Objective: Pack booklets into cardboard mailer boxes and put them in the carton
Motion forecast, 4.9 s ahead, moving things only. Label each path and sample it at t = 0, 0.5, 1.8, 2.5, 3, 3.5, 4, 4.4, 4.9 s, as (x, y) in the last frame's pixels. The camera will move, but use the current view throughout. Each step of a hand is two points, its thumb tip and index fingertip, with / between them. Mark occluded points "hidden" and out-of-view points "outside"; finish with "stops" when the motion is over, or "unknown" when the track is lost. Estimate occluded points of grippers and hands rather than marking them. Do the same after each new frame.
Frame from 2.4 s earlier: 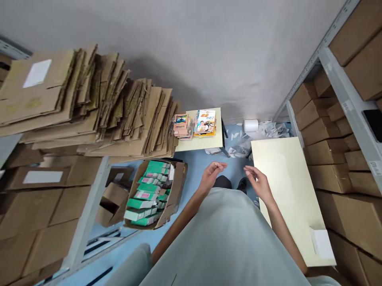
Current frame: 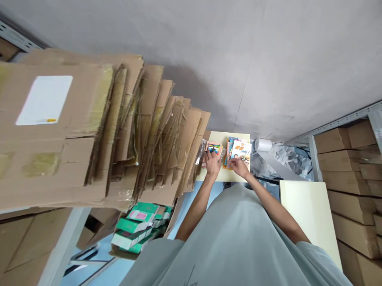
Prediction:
pink booklet with tree picture: (213, 152) (218, 154) (347, 258) (354, 252) (359, 247) (356, 249) (373, 260) (367, 263) (360, 260)
left hand: (218, 160)/(215, 153) (218, 157)/(219, 155) (351, 252)/(343, 244) (364, 256)/(347, 241) (364, 248)/(355, 239) (360, 245)/(346, 235) (369, 263)/(367, 255) (367, 255)/(360, 244) (367, 256)/(350, 244)
right hand: (230, 163)/(227, 164) (232, 163)/(232, 165) (361, 280)/(347, 265) (363, 269)/(357, 263) (360, 253)/(354, 248) (367, 264)/(353, 254) (375, 264)/(362, 253) outside/(365, 264) (377, 279)/(361, 265)

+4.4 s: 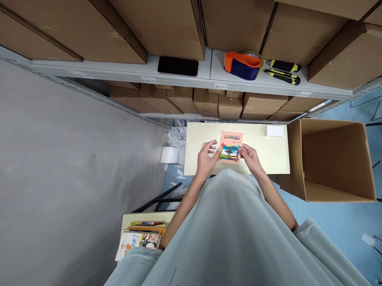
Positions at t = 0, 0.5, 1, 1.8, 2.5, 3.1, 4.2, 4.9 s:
pink booklet with tree picture: (230, 147) (229, 152) (231, 154) (226, 153) (225, 153) (227, 154) (195, 133) (194, 133)
left hand: (222, 149)/(220, 142) (222, 152)/(221, 149) (222, 155)/(221, 155) (216, 153)/(219, 154) (219, 150)/(217, 146) (218, 150)/(218, 157) (189, 142)/(188, 138) (187, 157)/(186, 155)
right hand: (237, 147)/(233, 147) (236, 153)/(234, 149) (238, 155)/(238, 153) (235, 151)/(234, 151) (235, 153)/(231, 149) (239, 149)/(235, 157) (200, 139)/(199, 135) (235, 153)/(239, 152)

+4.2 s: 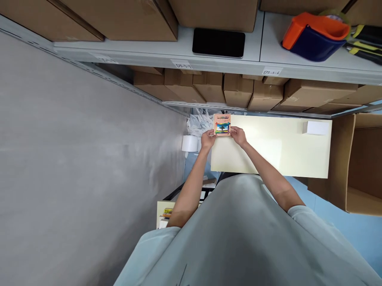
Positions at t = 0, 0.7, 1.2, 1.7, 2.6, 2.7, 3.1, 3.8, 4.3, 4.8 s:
pink booklet with tree picture: (222, 125) (221, 125) (221, 125) (221, 125) (221, 125) (221, 125) (221, 125) (221, 125) (221, 126) (241, 128)
translucent white foam wrapping sheet: (242, 154) (244, 153) (244, 154) (253, 156) (289, 157) (288, 157) (278, 157) (258, 154) (261, 155) (272, 157)
left hand: (218, 135)/(216, 130) (214, 151)/(212, 149) (211, 151)/(212, 150) (215, 155)/(216, 155) (250, 154)/(251, 153) (251, 155)/(252, 154) (251, 158)/(251, 154) (237, 153)/(237, 153) (223, 130)/(215, 126) (242, 130)/(238, 131)
right hand: (230, 133)/(228, 128) (267, 151)/(270, 149) (276, 155)/(276, 155) (283, 157)/(283, 157) (322, 160)/(319, 157) (320, 160)/(317, 157) (293, 156)/(293, 153) (245, 153)/(246, 155) (246, 153)/(246, 155) (250, 148)/(248, 150)

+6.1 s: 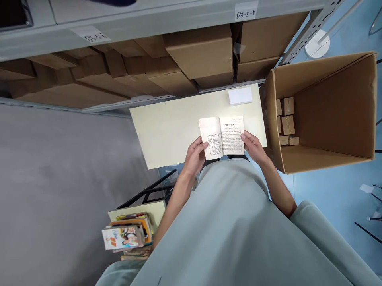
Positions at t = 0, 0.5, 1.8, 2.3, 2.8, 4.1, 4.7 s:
pink booklet with tree picture: (221, 137) (222, 138) (232, 132) (233, 130) (233, 129) (245, 132) (241, 131)
left hand: (208, 142)/(212, 139) (206, 142)/(213, 139) (218, 136)/(223, 132) (216, 134)/(221, 131) (217, 132)/(221, 131) (243, 130)/(241, 135) (234, 133)/(231, 137)
right hand: (241, 134)/(231, 131) (244, 134)/(233, 133) (253, 130)/(242, 128) (254, 126)/(243, 124) (254, 124)/(243, 124) (250, 128)/(245, 132) (249, 131)/(244, 130)

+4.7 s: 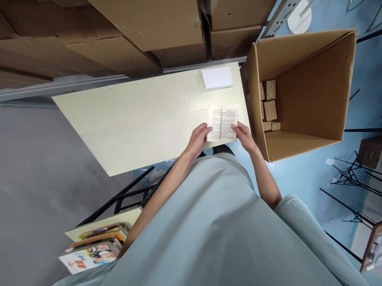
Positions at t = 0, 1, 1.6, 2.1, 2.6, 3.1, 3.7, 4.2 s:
pink booklet with tree picture: (222, 124) (216, 129) (228, 122) (228, 122) (227, 121) (207, 121) stops
translucent white foam wrapping sheet: (173, 139) (173, 139) (173, 139) (185, 136) (177, 138) (173, 135) stops
left hand: (214, 127)/(210, 131) (202, 136)/(209, 133) (224, 126)/(223, 124) (226, 131)/(223, 125) (230, 133)/(229, 125) (207, 129)/(206, 131) (200, 130)/(201, 130) (199, 130)/(198, 125)
right hand: (231, 124)/(225, 122) (236, 126)/(224, 127) (235, 120)/(232, 121) (239, 124)/(238, 125) (237, 123)/(237, 125) (206, 138)/(205, 138) (219, 125)/(220, 123) (215, 126)/(219, 125)

